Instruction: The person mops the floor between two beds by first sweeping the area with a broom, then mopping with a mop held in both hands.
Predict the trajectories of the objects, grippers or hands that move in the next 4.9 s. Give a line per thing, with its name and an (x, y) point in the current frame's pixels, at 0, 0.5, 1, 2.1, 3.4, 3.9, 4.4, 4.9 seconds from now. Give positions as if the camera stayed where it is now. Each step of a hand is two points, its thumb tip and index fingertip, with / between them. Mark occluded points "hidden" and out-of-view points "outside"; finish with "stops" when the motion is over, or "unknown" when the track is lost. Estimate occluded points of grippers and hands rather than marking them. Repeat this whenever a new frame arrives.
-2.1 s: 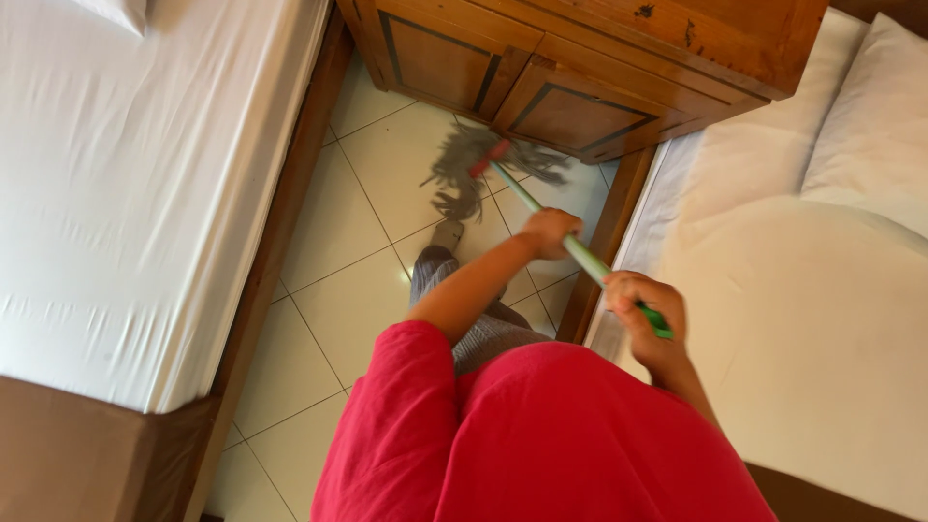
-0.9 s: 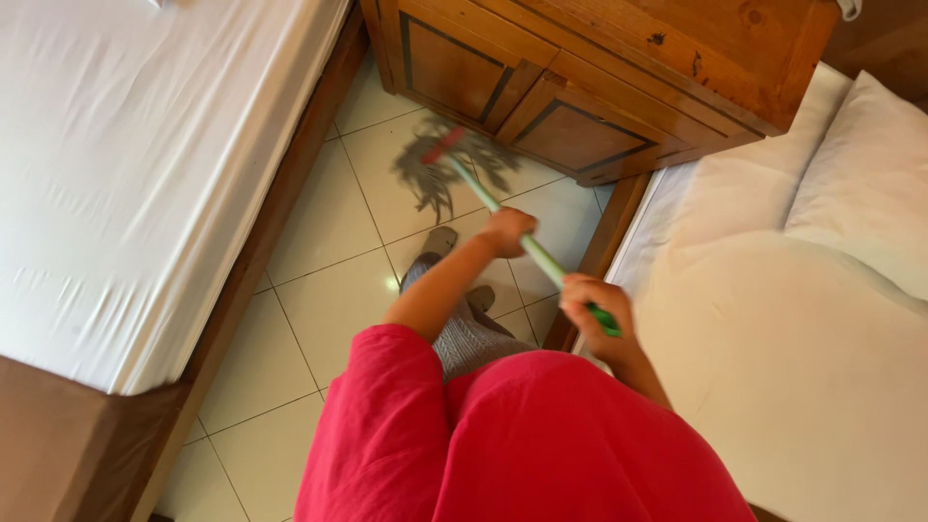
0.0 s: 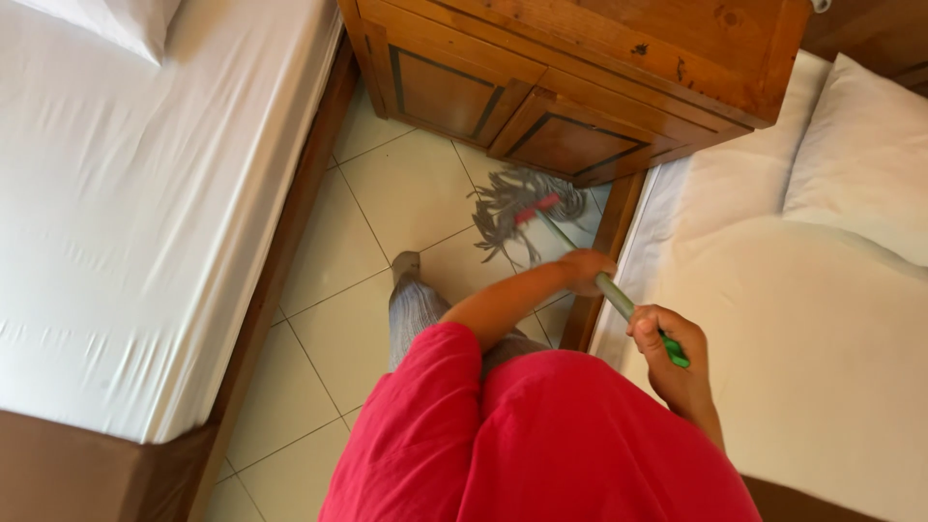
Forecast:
string mop with green handle: (563, 241) (384, 193) (509, 239) (466, 197) (571, 241) (431, 215) (614, 284) (501, 233)
left hand: (604, 289)/(604, 283) (443, 238)/(440, 230) (554, 297)/(555, 290) (513, 258)/(516, 249) (603, 297)/(601, 289) (458, 252)/(463, 238) (637, 324)/(644, 319) (526, 273)/(528, 263)
right hand: (642, 318)/(639, 339) (465, 281)/(483, 289) (511, 283)/(522, 309) (475, 264)/(482, 287) (672, 321)/(666, 350) (530, 297)/(548, 302) (704, 355)/(701, 376) (590, 337)/(607, 343)

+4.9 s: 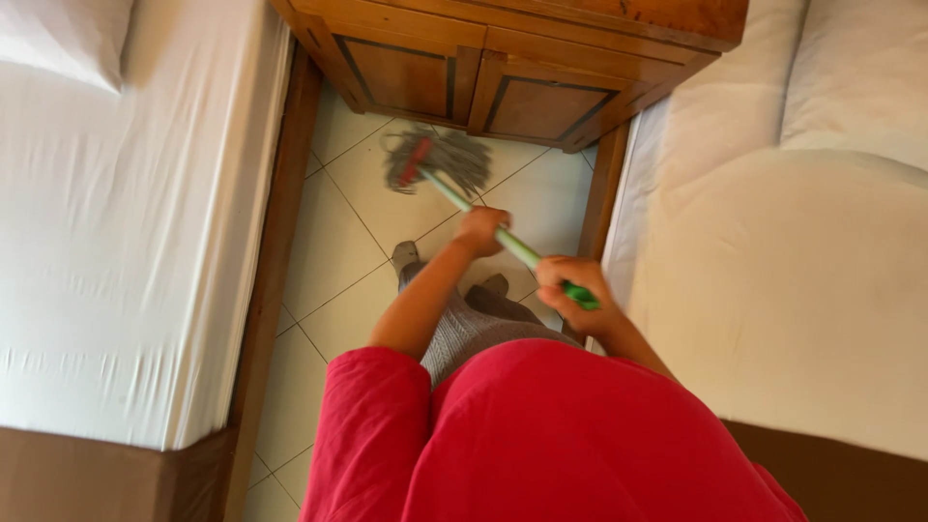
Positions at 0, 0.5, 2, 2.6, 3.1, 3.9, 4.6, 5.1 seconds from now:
string mop with green handle: (458, 202) (434, 216) (489, 198) (409, 170) (365, 158) (325, 166) (326, 163) (486, 173)
left hand: (504, 241)/(505, 231) (504, 242)/(504, 233) (589, 231)/(592, 219) (478, 212)/(478, 208) (432, 199)/(433, 191) (402, 200)/(398, 185) (395, 211)/(398, 201) (526, 244)/(531, 236)
right hand: (541, 291)/(561, 295) (571, 250)/(568, 256) (749, 268)/(756, 276) (493, 227)/(489, 254) (434, 210)/(433, 237) (424, 193)/(425, 219) (423, 220)/(424, 243) (526, 252)/(508, 275)

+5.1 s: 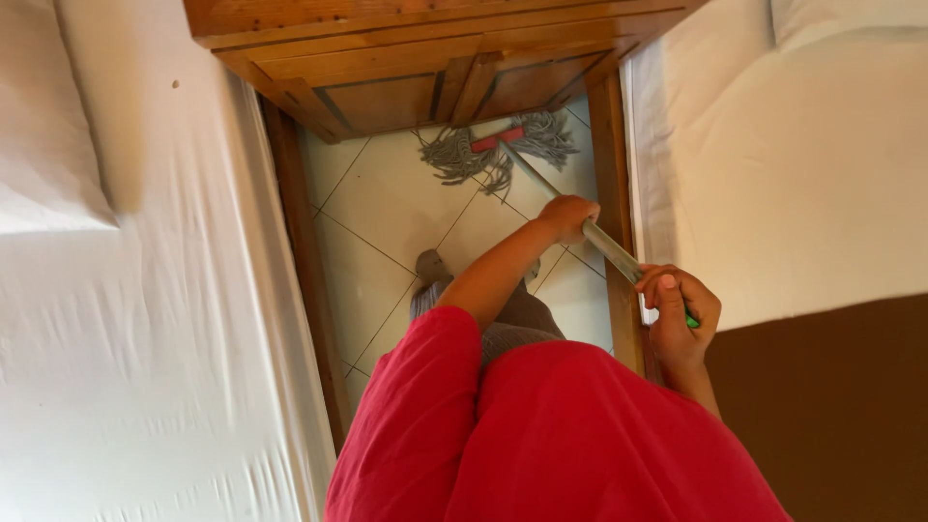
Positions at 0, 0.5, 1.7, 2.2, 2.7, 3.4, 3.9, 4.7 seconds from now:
string mop with green handle: (548, 187) (433, 212) (581, 220) (697, 177) (621, 188) (659, 244) (678, 258) (678, 237)
left hand: (587, 232)/(590, 224) (476, 240)/(477, 232) (599, 255)/(602, 248) (669, 239)/(677, 231) (609, 262)/(610, 258) (585, 300)/(591, 299) (609, 310)/(618, 312) (602, 262)/(610, 266)
right hand: (667, 275)/(651, 299) (575, 269)/(568, 276) (774, 278)/(771, 301) (815, 268)/(798, 294) (786, 315)/(769, 338) (733, 381)/(689, 385) (715, 378)/(691, 373) (687, 330)/(667, 342)

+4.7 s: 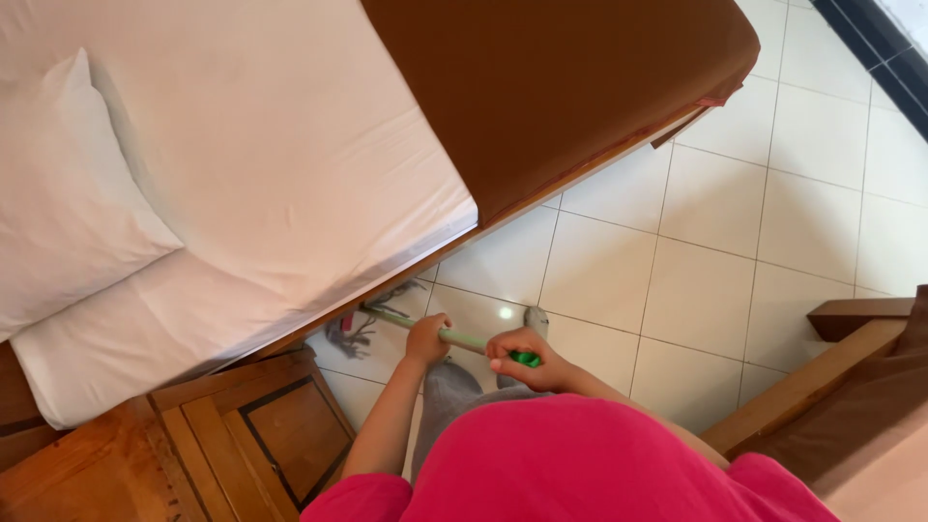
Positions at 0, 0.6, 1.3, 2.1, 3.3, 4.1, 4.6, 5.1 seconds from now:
string mop with green handle: (405, 322) (572, 263) (470, 305) (507, 332) (509, 495) (516, 508) outside (526, 513)
left hand: (448, 333)/(449, 325) (593, 292)/(595, 290) (513, 311)/(508, 304) (544, 296)/(540, 292) (519, 402)/(514, 402) (521, 407)/(517, 406) (511, 444)/(504, 443) (523, 399)/(517, 397)
right hand: (495, 360)/(512, 363) (580, 312)/(608, 326) (599, 308)/(612, 311) (623, 301)/(635, 302) (612, 516)/(622, 501) (599, 470)/(622, 461) (603, 504)/(613, 496) (614, 521)/(636, 504)

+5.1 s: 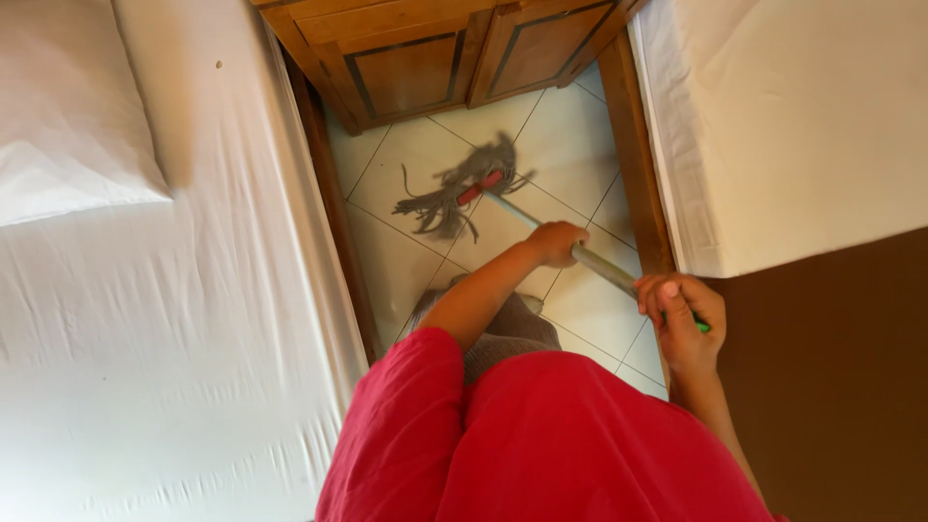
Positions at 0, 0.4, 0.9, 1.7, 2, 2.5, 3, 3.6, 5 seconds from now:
string mop with green handle: (526, 220) (422, 209) (521, 231) (468, 238) (502, 256) (441, 251) (646, 265) (531, 308) (495, 397)
left hand: (575, 256)/(579, 251) (466, 243)/(471, 230) (583, 257)/(584, 252) (533, 262)/(537, 254) (572, 277)/(570, 270) (480, 269)/(484, 259) (679, 284)/(685, 281) (561, 318)/(562, 306) (544, 397)/(547, 379)
right hand: (669, 282)/(657, 311) (522, 293)/(526, 298) (670, 272)/(669, 299) (597, 303)/(609, 323) (654, 313)/(651, 336) (574, 307)/(569, 312) (806, 341)/(801, 362) (693, 381)/(700, 392) (657, 468)/(654, 473)

